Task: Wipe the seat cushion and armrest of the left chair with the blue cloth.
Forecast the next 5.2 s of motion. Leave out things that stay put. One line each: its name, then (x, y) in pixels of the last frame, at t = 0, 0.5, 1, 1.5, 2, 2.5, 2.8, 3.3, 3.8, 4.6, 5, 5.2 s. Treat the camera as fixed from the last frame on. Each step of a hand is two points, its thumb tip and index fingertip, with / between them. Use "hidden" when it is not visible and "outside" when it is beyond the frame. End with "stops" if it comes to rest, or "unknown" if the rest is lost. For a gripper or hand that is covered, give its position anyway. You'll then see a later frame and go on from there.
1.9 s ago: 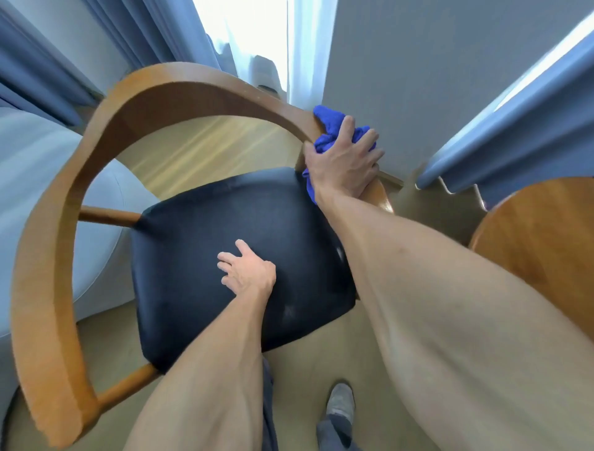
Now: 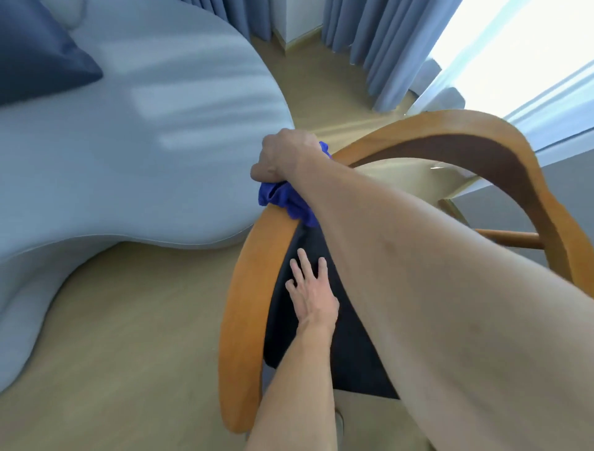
blue cloth: (290, 191) (224, 335) (211, 423) (229, 382) (260, 390) (276, 306) (293, 244) (349, 188) (490, 167) (566, 307) (560, 395) (547, 425)
right hand: (269, 162)/(274, 161) (181, 330)/(194, 330) (182, 422)/(196, 414) (274, 363)/(276, 347) (358, 430)/(354, 411) (367, 398)/(359, 387) (402, 378)/(391, 373) (425, 291)/(413, 292) (456, 288)/(443, 292) (488, 378)/(466, 372) (485, 445)/(474, 442) outside

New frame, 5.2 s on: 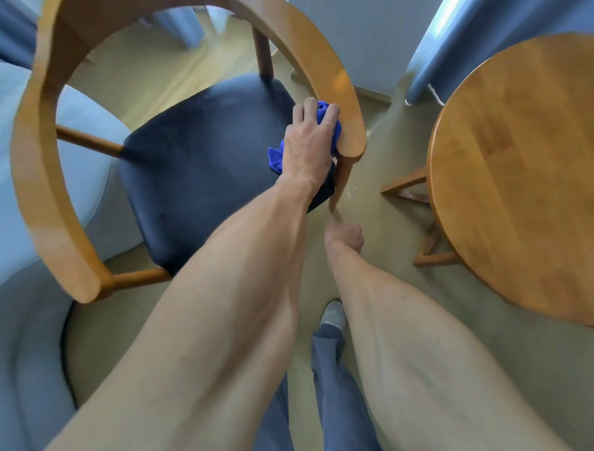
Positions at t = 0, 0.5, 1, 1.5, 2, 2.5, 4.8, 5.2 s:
blue cloth: (308, 139) (314, 181) (261, 245) (236, 247) (217, 187) (215, 169) (308, 150) (308, 150)
left hand: (315, 152)/(328, 117) (324, 198)/(319, 177) (243, 247)/(231, 243) (172, 233)/(179, 237) (170, 219)/(160, 208) (189, 182)/(185, 180) (329, 231)/(321, 233) (265, 242)/(262, 244)
right hand: (339, 224)/(341, 229) (355, 247)/(343, 252) (271, 250)/(266, 261) (255, 241)/(258, 245) (209, 201)/(213, 179) (224, 170)/(224, 155) (349, 225)/(350, 218) (289, 244)/(291, 241)

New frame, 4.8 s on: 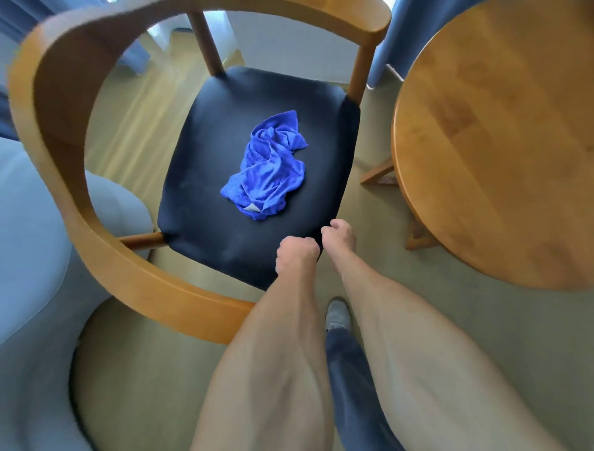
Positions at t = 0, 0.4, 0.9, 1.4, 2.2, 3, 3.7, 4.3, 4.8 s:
blue cloth: (267, 167) (267, 167) (267, 167) (267, 167) (267, 167) (284, 158) (325, 317) (316, 313) (272, 319)
wooden armchair with black seat: (262, 172) (262, 172) (250, 176) (257, 171) (280, 157) stops
left hand: (307, 244)/(300, 246) (240, 274)/(237, 276) (198, 270)/(190, 286) (196, 257)/(189, 272) (249, 188)/(257, 171) (236, 170)/(244, 169) (303, 268)/(306, 266) (302, 265)/(305, 279) (298, 271)/(287, 275)
right hand: (326, 233)/(327, 224) (266, 269)/(269, 264) (263, 289)/(264, 292) (298, 269)/(292, 283) (292, 207)/(321, 170) (271, 169)/(288, 179) (332, 328)/(342, 338) (331, 317)/(329, 318) (285, 323)/(292, 320)

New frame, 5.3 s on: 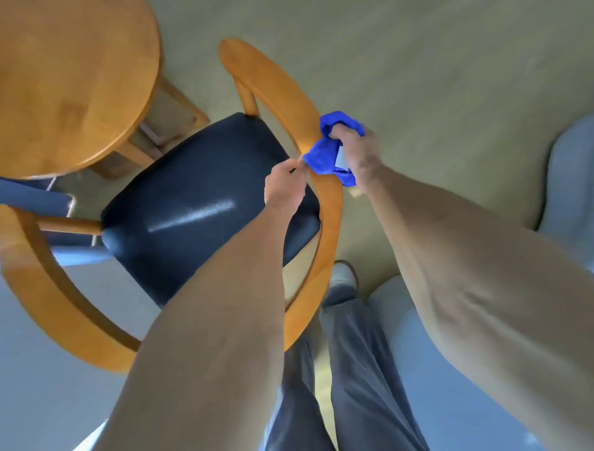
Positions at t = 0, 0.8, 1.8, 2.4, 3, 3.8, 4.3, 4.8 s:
blue cloth: (332, 149) (327, 265) (300, 329) (257, 352) (184, 357) (66, 309) (41, 274) (16, 221)
left hand: (303, 163)/(307, 178) (278, 290)/(281, 290) (292, 394)/(296, 368) (239, 399)/(243, 380) (149, 406)/(152, 397) outside/(6, 323) outside outside
right hand: (330, 133)/(331, 137) (334, 279)/(330, 271) (317, 346)/(308, 345) (282, 324)/(274, 297) (205, 357)/(201, 356) (159, 322)/(170, 318) (113, 291)/(120, 291) (102, 267)/(104, 265)

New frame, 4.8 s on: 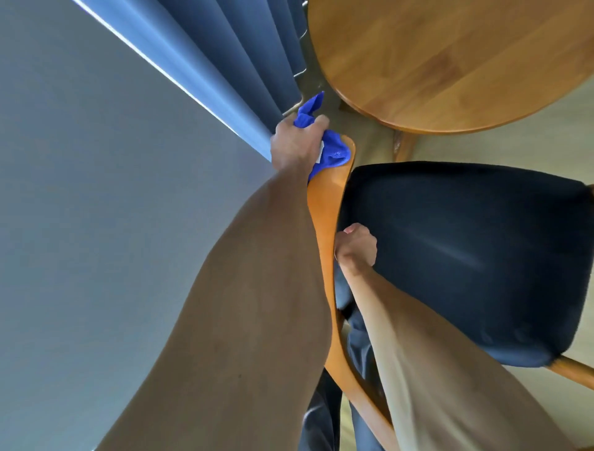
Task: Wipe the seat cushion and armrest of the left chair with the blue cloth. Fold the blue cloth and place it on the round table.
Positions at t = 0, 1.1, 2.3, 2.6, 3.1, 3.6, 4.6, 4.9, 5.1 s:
blue cloth: (320, 141) (346, 179) (582, 362) outside outside outside outside outside outside
left hand: (320, 120)/(315, 132) (361, 231)/(366, 207) (576, 359)/(564, 347) outside outside outside outside outside outside
right hand: (348, 237)/(345, 232) (403, 283)/(397, 272) outside outside outside outside outside outside outside

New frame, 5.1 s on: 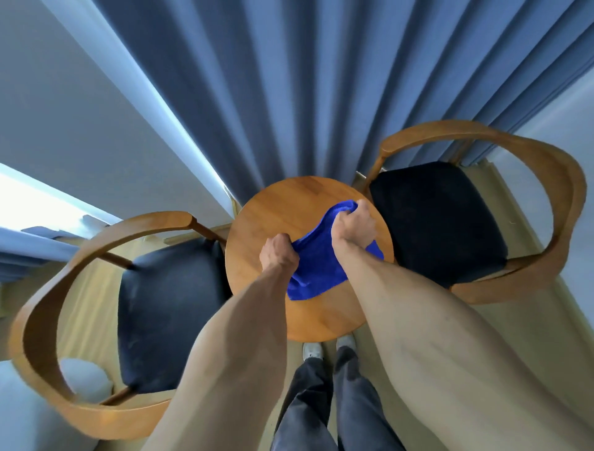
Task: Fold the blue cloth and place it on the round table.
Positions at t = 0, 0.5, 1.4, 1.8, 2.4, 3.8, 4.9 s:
blue cloth: (321, 256) (298, 187) (312, 255) (309, 257) (326, 249) (315, 255) (314, 252)
left hand: (281, 252)/(288, 249) (259, 205)/(264, 198) (279, 239)/(278, 236) (285, 273)/(272, 277) (336, 250)/(331, 239) (299, 262)/(300, 259) (299, 257)/(288, 242)
right hand: (353, 213)/(352, 208) (345, 190)/(338, 179) (342, 239)/(343, 233) (342, 262)/(356, 256) (349, 241)/(343, 249) (329, 252)/(323, 247) (323, 261)/(328, 245)

